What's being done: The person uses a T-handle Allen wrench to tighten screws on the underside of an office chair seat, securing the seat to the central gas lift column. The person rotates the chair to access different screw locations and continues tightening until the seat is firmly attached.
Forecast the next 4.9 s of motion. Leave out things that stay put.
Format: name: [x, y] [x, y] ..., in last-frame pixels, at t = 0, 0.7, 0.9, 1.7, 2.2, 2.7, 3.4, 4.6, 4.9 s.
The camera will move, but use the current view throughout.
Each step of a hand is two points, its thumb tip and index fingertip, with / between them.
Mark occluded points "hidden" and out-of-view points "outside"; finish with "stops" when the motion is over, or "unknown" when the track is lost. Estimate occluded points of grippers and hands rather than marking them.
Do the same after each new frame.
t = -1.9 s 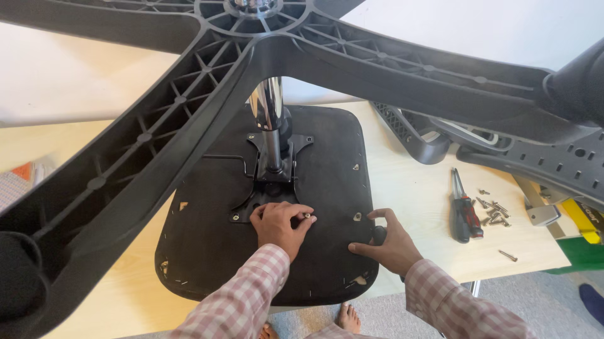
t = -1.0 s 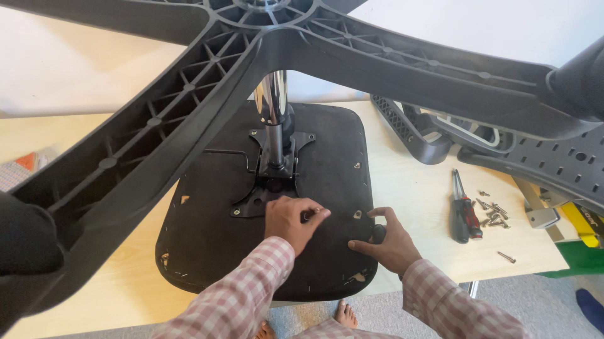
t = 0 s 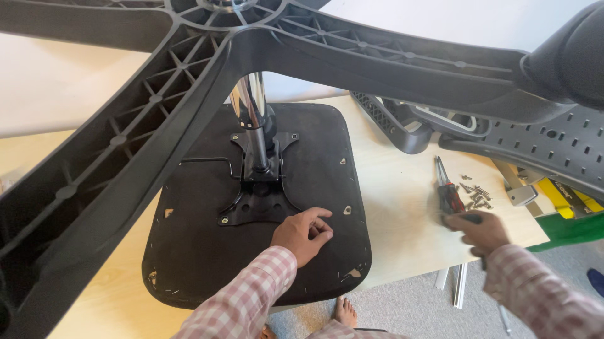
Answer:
black office chair seat with column and wheeled base: [261, 169] [261, 169] [261, 169] [268, 165] [280, 158] [282, 163] [259, 171] stops
black-handled screwdriver: [472, 220] [450, 221] [406, 248] [415, 261] [409, 226] [403, 194] [286, 184] [282, 191] [282, 189]
small silver screw: [225, 220] [225, 220] [225, 220] [225, 220] [225, 220] [225, 220] [209, 255] [212, 248] [215, 245]
left hand: [328, 234]/[329, 217] [296, 226]/[297, 207] [241, 223]/[230, 202] [224, 229]/[172, 226] [281, 262]/[214, 235] [268, 261]/[244, 234] [282, 230]/[281, 227] [287, 227]/[279, 227] [288, 226]/[279, 228]
right hand: [447, 220]/[450, 221] [427, 224]/[429, 226] [376, 249]/[383, 258] [377, 246]/[379, 255] [403, 199]/[415, 209] [384, 208]/[407, 178] [272, 187]/[272, 173] [270, 197]/[269, 168] [270, 196]/[268, 171]

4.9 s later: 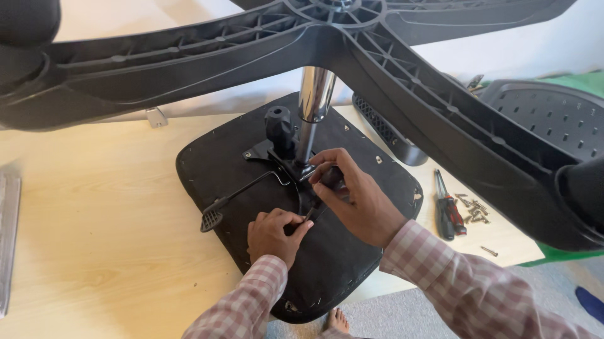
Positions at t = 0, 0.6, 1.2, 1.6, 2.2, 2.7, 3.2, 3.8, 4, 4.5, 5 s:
black-handled screwdriver: [327, 182] [333, 185] [338, 183] [333, 185] [330, 188] [319, 182] [319, 180] [321, 181] [320, 181] [316, 178] [318, 176]
small silver screw: [307, 220] [306, 223] [305, 232] [306, 235] [302, 232] [300, 227] stops
right hand: [316, 188]/[314, 165] [327, 190]/[328, 178] [331, 184]/[351, 163] [324, 191]/[350, 169] [301, 190]/[331, 180] [296, 188]/[320, 183] [300, 190]/[318, 183] [300, 195]/[315, 183] [302, 195]/[315, 182] [298, 189]/[311, 180] [299, 185]/[328, 183]

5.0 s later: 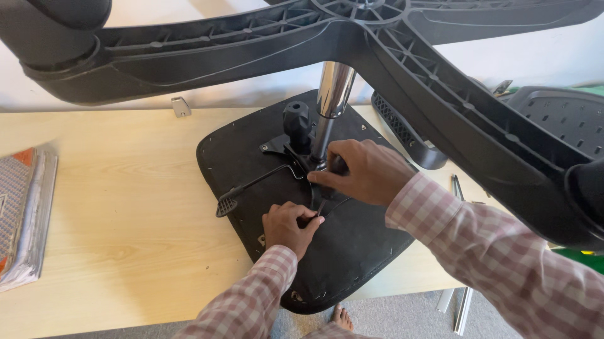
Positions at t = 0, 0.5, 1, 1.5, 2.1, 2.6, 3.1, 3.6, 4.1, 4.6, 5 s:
black-handled screwdriver: [333, 171] [330, 173] [327, 178] [327, 177] [322, 172] [332, 185] [335, 178] [322, 191] [321, 195] [330, 176] [327, 181]
right hand: [314, 179]/[342, 179] [318, 178]/[335, 173] [310, 147]/[314, 165] [310, 149]/[316, 181] [302, 144]/[310, 178] [339, 130]/[336, 161] [335, 131]/[329, 162] [314, 146]/[326, 173] [320, 138]/[333, 177] [315, 150]/[334, 160] [303, 176]/[332, 169]

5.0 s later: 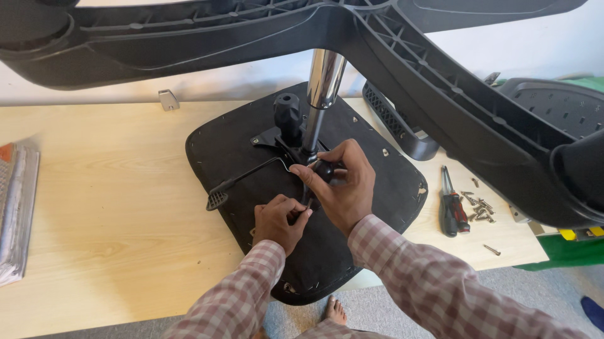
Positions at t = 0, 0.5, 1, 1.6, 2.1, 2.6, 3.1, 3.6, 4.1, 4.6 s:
right hand: [294, 168]/[324, 161] [297, 165]/[303, 148] [316, 152]/[310, 134] [308, 162]/[323, 158] [322, 155]/[320, 151] [334, 153]/[324, 143] [328, 154]/[337, 141] [308, 152]/[315, 154] [333, 156]/[315, 152] [348, 155]/[328, 154]

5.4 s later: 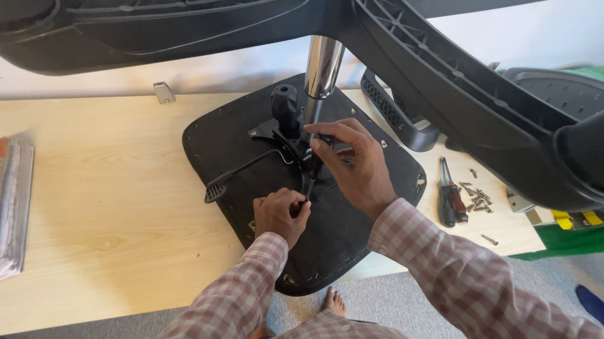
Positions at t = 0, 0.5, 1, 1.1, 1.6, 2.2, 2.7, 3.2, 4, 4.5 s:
black-handled screwdriver: [317, 158] [317, 158] [318, 159] [319, 159] [319, 160] [375, 181] [373, 183] stops
left hand: [308, 205]/[304, 207] [309, 206]/[304, 208] [310, 208]/[305, 207] [310, 209]/[304, 201] [310, 209]/[304, 199] [316, 208]/[311, 202] [316, 209]/[309, 201] [314, 203]/[310, 200] [298, 189]/[291, 206] [308, 208]/[307, 201]
right hand: [312, 142]/[307, 129] [310, 146]/[322, 137] [314, 151]/[327, 145] [316, 153]/[322, 142] [312, 147]/[322, 141] [384, 172]/[397, 163] [382, 174]/[397, 168] [382, 173]/[396, 171] [380, 172]/[394, 171] [376, 174]/[392, 170]

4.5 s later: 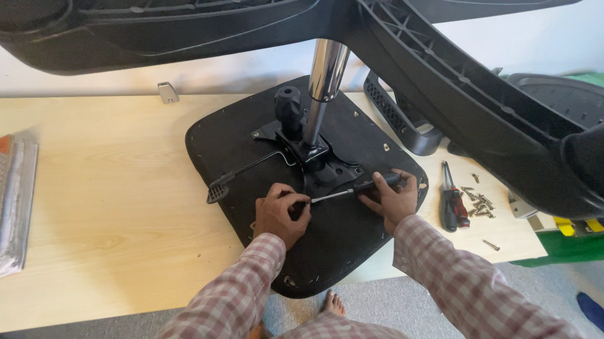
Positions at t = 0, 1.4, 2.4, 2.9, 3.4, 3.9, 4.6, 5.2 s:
black-handled screwdriver: [370, 186] [341, 155] [317, 157] [318, 154] [319, 156] [319, 159] [320, 161] [324, 156]
left hand: [308, 210]/[307, 204] [311, 208]/[307, 203] [295, 217]/[278, 183] stops
right hand: [375, 177]/[392, 173] [326, 156]/[358, 129] [318, 146]/[322, 134] [321, 146]/[319, 128] [326, 143]/[320, 136] [323, 149]/[319, 139] [319, 153]/[318, 141] [328, 152]/[321, 136]

